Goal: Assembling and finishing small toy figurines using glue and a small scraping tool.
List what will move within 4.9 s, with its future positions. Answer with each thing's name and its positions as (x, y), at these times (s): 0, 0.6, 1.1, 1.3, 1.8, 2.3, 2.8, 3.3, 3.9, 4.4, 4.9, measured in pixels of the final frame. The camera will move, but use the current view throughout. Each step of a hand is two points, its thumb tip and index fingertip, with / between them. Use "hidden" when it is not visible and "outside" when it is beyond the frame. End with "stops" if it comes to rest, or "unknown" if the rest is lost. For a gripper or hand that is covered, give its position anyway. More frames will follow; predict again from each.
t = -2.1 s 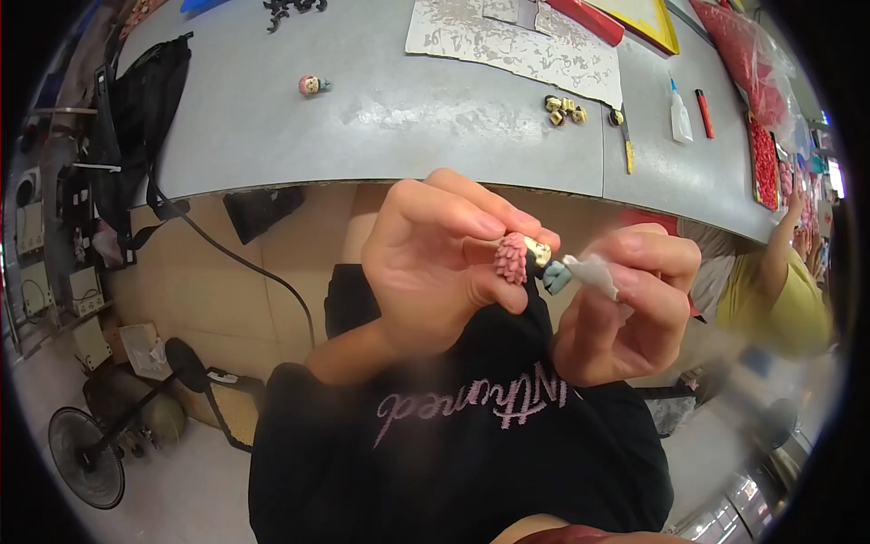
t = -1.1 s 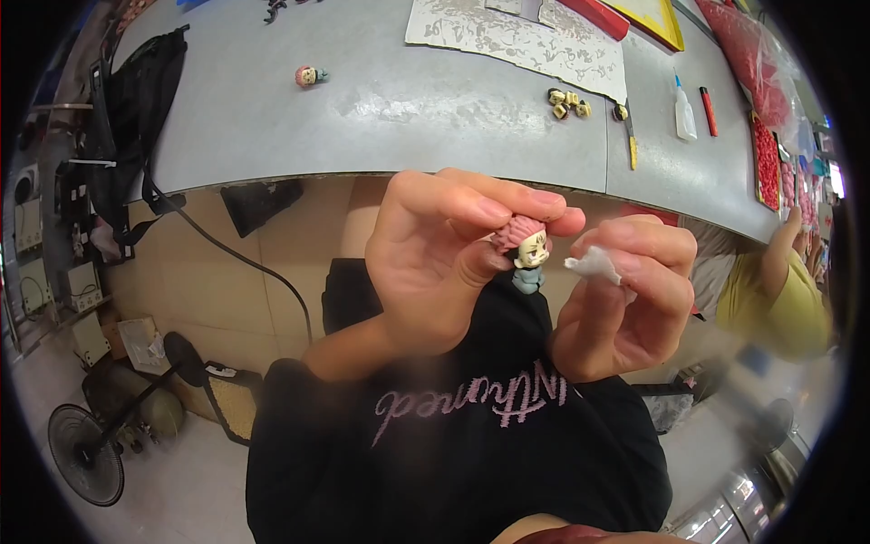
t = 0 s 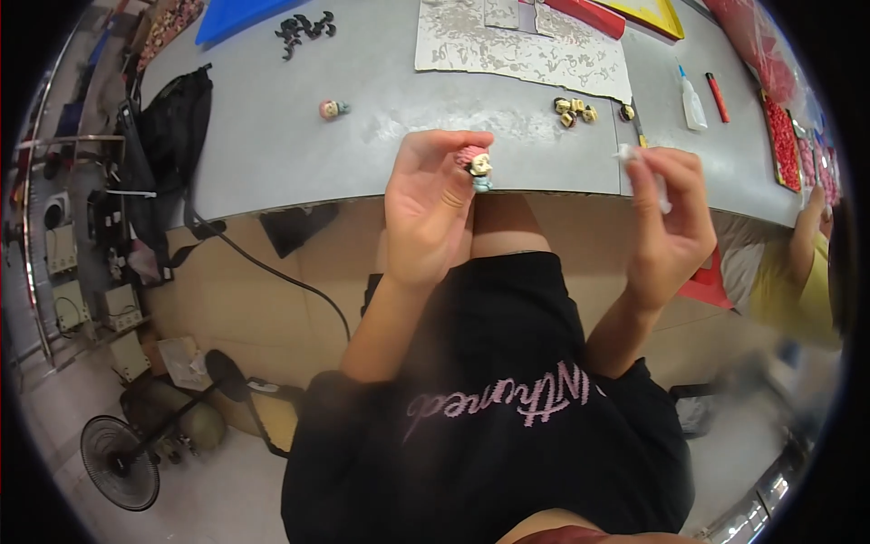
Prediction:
pink-haired toy figurine: (477, 166) (455, 148) (444, 138) (438, 137) (422, 130) stops
pink-haired toy figurine: (333, 109) (333, 109) (333, 109) (333, 109) (333, 109) (335, 110) (417, 185) (485, 245) (491, 259) (496, 289) (501, 289)
crumpled white tissue: (644, 174) (665, 164) (673, 167) stops
left hand: (463, 169)/(459, 136) (438, 155)/(429, 130) (429, 145)/(424, 121) (423, 142)/(424, 125) (411, 144)/(406, 126) (343, 121)/(330, 94) (452, 223)/(405, 169) (502, 284)/(462, 218) (499, 338)/(477, 219) (465, 332)/(505, 241) (493, 282)/(507, 240)
right hand: (631, 167)/(643, 152) (661, 158)/(665, 151) (670, 159)/(673, 152) unknown

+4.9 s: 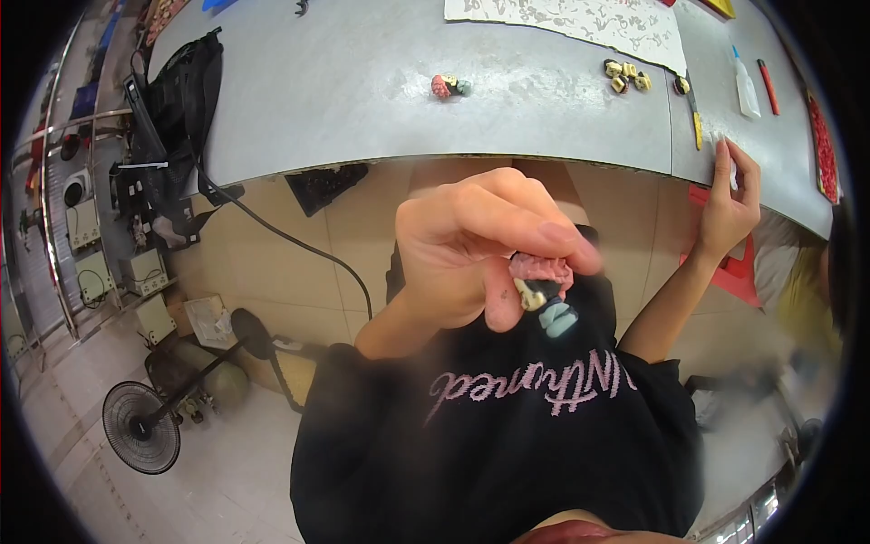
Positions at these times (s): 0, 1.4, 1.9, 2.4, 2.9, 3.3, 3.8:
pink-haired toy figurine: (545, 291) (589, 254) (599, 281) (596, 282) (601, 277) (589, 255) (598, 197)
crumpled white tissue: (727, 159) (640, 247) (629, 253) (616, 262) (610, 245) (654, 222) (697, 186)
left hand: (535, 279)/(557, 230) (556, 289)/(563, 200) (566, 302)/(583, 237) (554, 331)/(584, 234) (565, 319)/(592, 226) (563, 282)/(579, 204) (585, 216)/(590, 163)
right hand: (724, 147)/(726, 140) (624, 251)/(656, 237) (618, 254)/(648, 245) (607, 265)/(634, 251) (613, 255)/(632, 242) (654, 235)/(674, 223) (686, 192)/(714, 178)

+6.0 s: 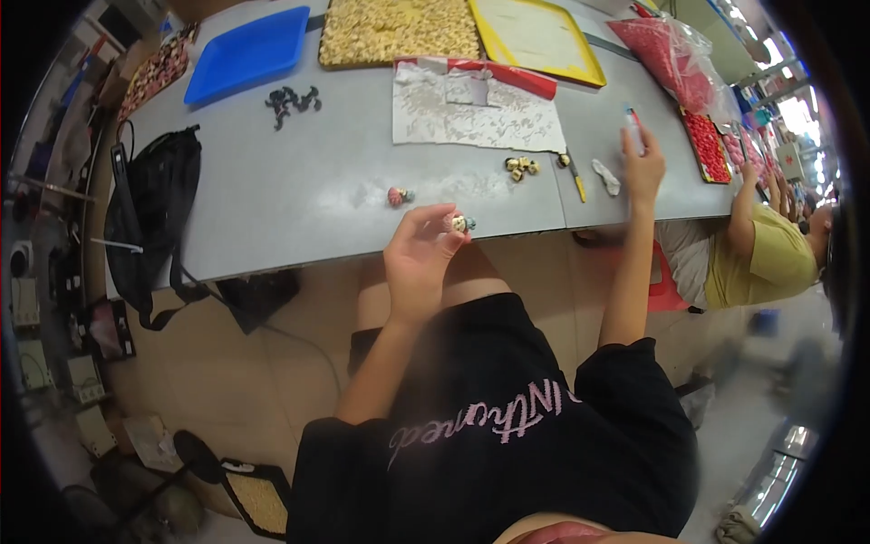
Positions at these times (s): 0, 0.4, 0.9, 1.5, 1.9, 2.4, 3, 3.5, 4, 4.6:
pink-haired toy figurine: (461, 223) (491, 287) (503, 290) (504, 285) (505, 281) (501, 281) (490, 258) (499, 258) (486, 264) (471, 271)
crumpled white tissue: (605, 177) (605, 177) (605, 177) (605, 177) (605, 177) (605, 177) (605, 177) (596, 176) (485, 259) (490, 262)
glue bottle with blue nozzle: (633, 135) (639, 209) (606, 277) (594, 270) (593, 265) (601, 261) (627, 157) (615, 156) stops
left hand: (462, 234)/(453, 209) (504, 308)/(477, 278) (504, 296)/(483, 279) (508, 298)/(480, 279) (505, 293)/(485, 272) (508, 299)/(482, 269) (490, 279)/(480, 242) (496, 276)/(492, 238) (479, 267)/(480, 243) (477, 274)/(476, 252)
right hand: (621, 135)/(634, 128) (675, 228)/(648, 189) (666, 296)/(636, 228) (653, 289)/(625, 230) (653, 283)/(623, 224) (663, 270)/(630, 218) (623, 157)/(639, 155) (593, 187)/(595, 177) (519, 275)/(508, 253) (530, 269)/(516, 251)

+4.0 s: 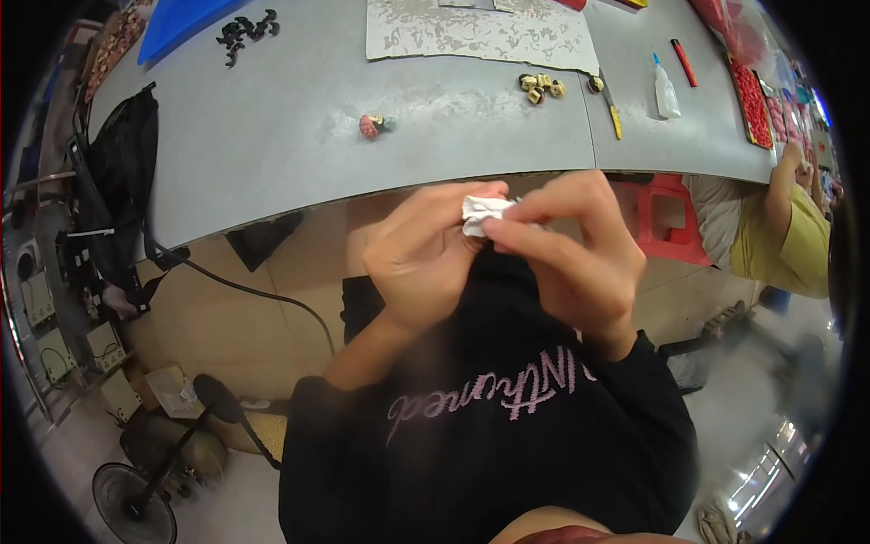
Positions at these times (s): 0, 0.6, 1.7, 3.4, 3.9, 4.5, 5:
pink-haired toy figurine: (490, 215) (469, 223) (509, 256) (520, 274) (527, 276) stops
crumpled white tissue: (485, 215) (493, 220) (627, 92) stops
yellow-handled scraping knife: (612, 109) (612, 109) (575, 244) (575, 263) (573, 258) (581, 252) (583, 259)
left hand: (483, 215)/(483, 185) (477, 226)/(476, 199) (501, 273)/(498, 231) (492, 291)/(528, 242) (501, 281)/(541, 245) unknown
right hand: (533, 234)/(519, 209) (549, 228)/(531, 205) (588, 230)/(587, 220) (564, 277)/(583, 243) (568, 273)/(585, 237) (573, 268)/(591, 240) (574, 273)/(592, 245)

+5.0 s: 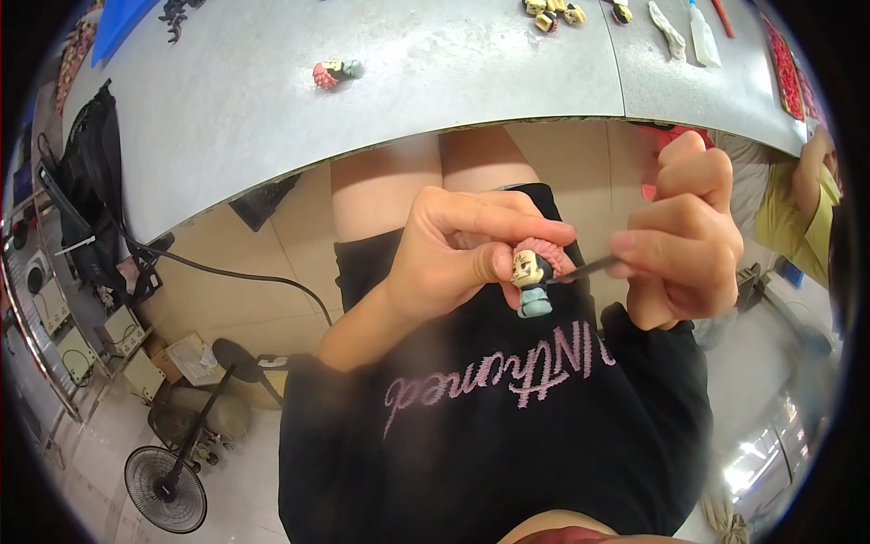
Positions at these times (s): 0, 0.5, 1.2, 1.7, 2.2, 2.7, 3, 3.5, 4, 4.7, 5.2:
pink-haired toy figurine: (536, 275) (537, 277) (542, 282) (550, 309) (556, 310) (555, 305) (556, 309) (554, 314) (552, 310) (554, 312) (553, 298)
yellow-handled scraping knife: (612, 258) (613, 272) (620, 263) (622, 280) (623, 278) (629, 280) (623, 288) (623, 311) (619, 305) (626, 299) (622, 289)
left hand: (504, 275)/(566, 232) (508, 273)/(571, 233) (518, 278)/(575, 238) (538, 294)/(571, 265) (532, 301)/(564, 269) (524, 283)/(568, 258) (528, 286)/(566, 266) (540, 295)/(574, 266) (543, 299)/(571, 267) (545, 309)/(558, 269) (547, 292)/(554, 266)
right hand: (597, 269)/(625, 240) (595, 270)/(627, 242) (602, 267)/(631, 243) (615, 275)/(631, 263) (616, 278)/(632, 263) (616, 285)/(637, 263) (610, 301)/(636, 273) (605, 336)/(641, 302) (601, 333)/(636, 291) (607, 308)/(634, 283) (609, 297)/(627, 274)

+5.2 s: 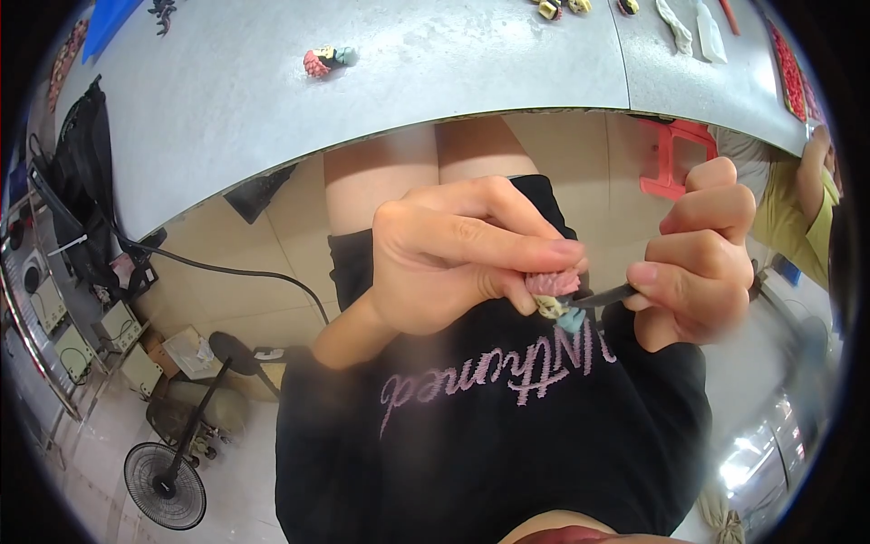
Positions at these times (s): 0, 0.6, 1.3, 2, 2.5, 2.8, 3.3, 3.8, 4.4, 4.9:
pink-haired toy figurine: (557, 299) (558, 286) (556, 241) (551, 241) (553, 247) (548, 247) (552, 248) (547, 250) (544, 254) (544, 265)
yellow-handled scraping knife: (629, 291) (624, 278) (625, 248) (627, 251) (620, 257) (629, 256) (626, 255) (627, 256) (618, 256) (622, 262)
left hand: (551, 292)/(560, 266) (537, 276)/(556, 258) (532, 250)/(554, 224) (531, 243)/(542, 219) (530, 244)/(542, 225) (527, 247)/(533, 223) (528, 240)/(539, 226) (526, 249)/(531, 226) (536, 274)/(547, 207) (529, 274)/(554, 210)
right hand: (614, 299)/(636, 276) (613, 278)/(634, 259) (621, 252)/(641, 228) (613, 249)/(645, 232) (602, 253)/(627, 236) (620, 256)/(649, 236) (620, 253)/(638, 233) (609, 269)/(644, 236) (601, 254)/(633, 235) (609, 261)/(633, 243)

